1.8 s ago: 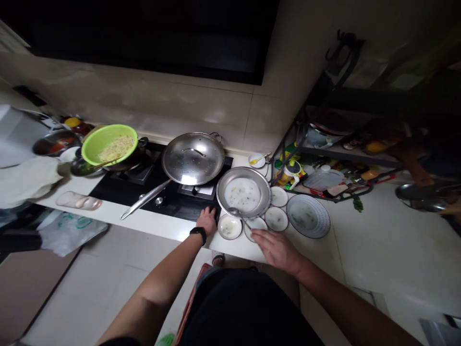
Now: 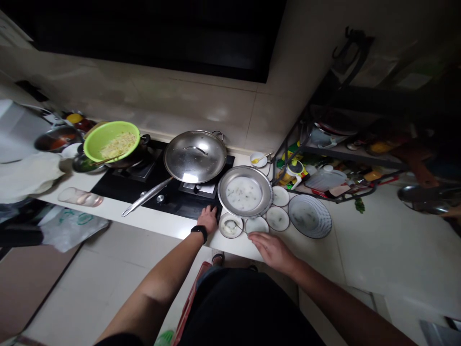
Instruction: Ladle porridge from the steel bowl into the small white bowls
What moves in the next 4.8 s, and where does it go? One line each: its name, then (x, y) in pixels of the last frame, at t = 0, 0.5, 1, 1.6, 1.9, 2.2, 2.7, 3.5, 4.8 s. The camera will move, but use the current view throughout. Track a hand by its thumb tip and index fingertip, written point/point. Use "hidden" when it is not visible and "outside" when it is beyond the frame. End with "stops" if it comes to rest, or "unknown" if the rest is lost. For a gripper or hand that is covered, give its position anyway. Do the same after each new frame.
long-handled steel ladle: (245, 233) (261, 202) (258, 204) (251, 224) (245, 231) (245, 229) hidden hidden (260, 194)
left hand: (215, 218)/(217, 207) (215, 218)/(217, 207) (215, 219)/(217, 207) (214, 219)/(217, 207) (215, 218)/(217, 207) (214, 218)/(217, 209) (247, 208)/(244, 208) (254, 209)/(251, 208) (209, 216)/(206, 215)
right hand: (254, 242)/(246, 241) (271, 202)/(268, 203) (274, 201)/(275, 203) (269, 218)/(265, 221) (257, 246)/(247, 243) (257, 244)/(245, 237) (234, 241)/(219, 226) (237, 240)/(220, 225) (269, 198)/(266, 197)

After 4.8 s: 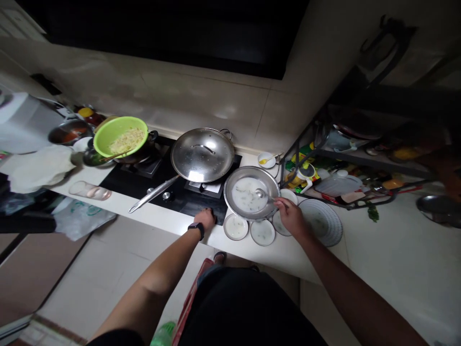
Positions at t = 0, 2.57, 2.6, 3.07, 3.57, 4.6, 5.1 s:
long-handled steel ladle: (268, 197) (265, 214) (265, 216) (251, 234) (259, 191) (256, 225) (267, 207)
right hand: (278, 202)/(274, 201) (289, 213)/(286, 215) (288, 215)/(286, 216) (266, 246)/(257, 243) (269, 192)/(266, 192) (277, 220)/(272, 223) (277, 219)/(271, 216)

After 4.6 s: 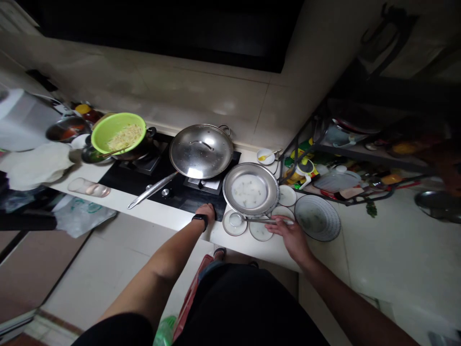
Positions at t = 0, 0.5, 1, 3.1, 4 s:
long-handled steel ladle: (255, 220) (266, 202) (259, 204) (260, 204) (253, 227)
right hand: (275, 215)/(271, 218) (276, 214)/(270, 211) (276, 201)/(275, 205) (279, 202)/(278, 204) (268, 237)/(261, 235)

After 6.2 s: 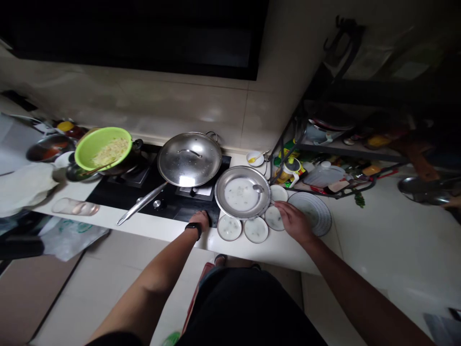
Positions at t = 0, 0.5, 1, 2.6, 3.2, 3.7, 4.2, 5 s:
long-handled steel ladle: (266, 195) (260, 207) (285, 203) (279, 200) (289, 202) (330, 216) (324, 217) (283, 206)
wide steel bowl: (243, 192) (243, 192) (242, 194) hidden (254, 195) stops
left hand: (207, 220)/(205, 216) (208, 216)/(209, 216) (223, 201)/(223, 202) unknown
right hand: (279, 209)/(272, 207) (277, 201)/(279, 205) (314, 207)/(313, 210) (290, 208)/(283, 206) (315, 203)/(313, 207) (370, 226)/(362, 228) (334, 239)/(323, 231) (310, 205)/(306, 209)

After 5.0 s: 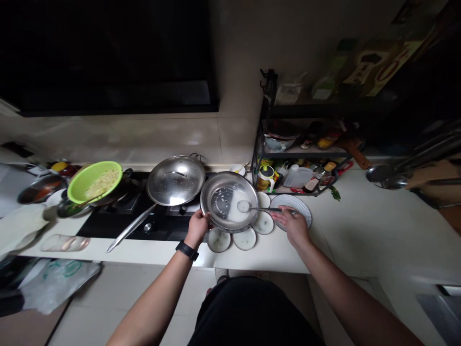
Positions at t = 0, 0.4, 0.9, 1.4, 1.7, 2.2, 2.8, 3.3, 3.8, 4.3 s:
long-handled steel ladle: (261, 209) (285, 207) (299, 212) (257, 203) (258, 208) (268, 205) (306, 213) (254, 198) (259, 202) (304, 210)
right hand: (281, 203)/(280, 208) (313, 209)/(313, 212) (311, 229)/(304, 225) (267, 209)/(263, 208) (273, 202)/(273, 205) (290, 201)/(291, 205) (317, 221)/(315, 220) (264, 202)/(261, 202) (279, 197)/(280, 202) (327, 211)/(327, 215)

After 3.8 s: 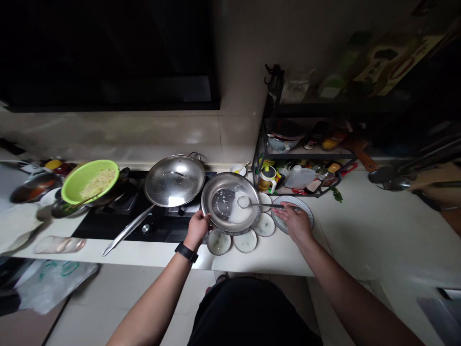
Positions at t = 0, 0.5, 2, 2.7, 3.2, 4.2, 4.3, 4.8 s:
long-handled steel ladle: (261, 204) (307, 213) (267, 205) (309, 216) (258, 206) (283, 222) (283, 226) (268, 216)
wide steel bowl: (230, 203) (229, 202) (231, 204) (229, 202) (232, 204) (220, 200) (220, 200) (224, 201)
left hand: (214, 212)/(207, 217) (212, 211)/(208, 214) (213, 214)/(206, 218) (212, 211)/(206, 215) (214, 213)/(207, 217) (204, 211)/(200, 213) (204, 210)/(200, 213) (207, 212)/(203, 214)
right hand: (282, 200)/(282, 204) (332, 215)/(330, 218) (289, 202)/(289, 206) (319, 229)/(315, 227) (268, 218)/(263, 216) (305, 219)/(303, 223) (304, 223)/(301, 226) (285, 234)/(276, 230)

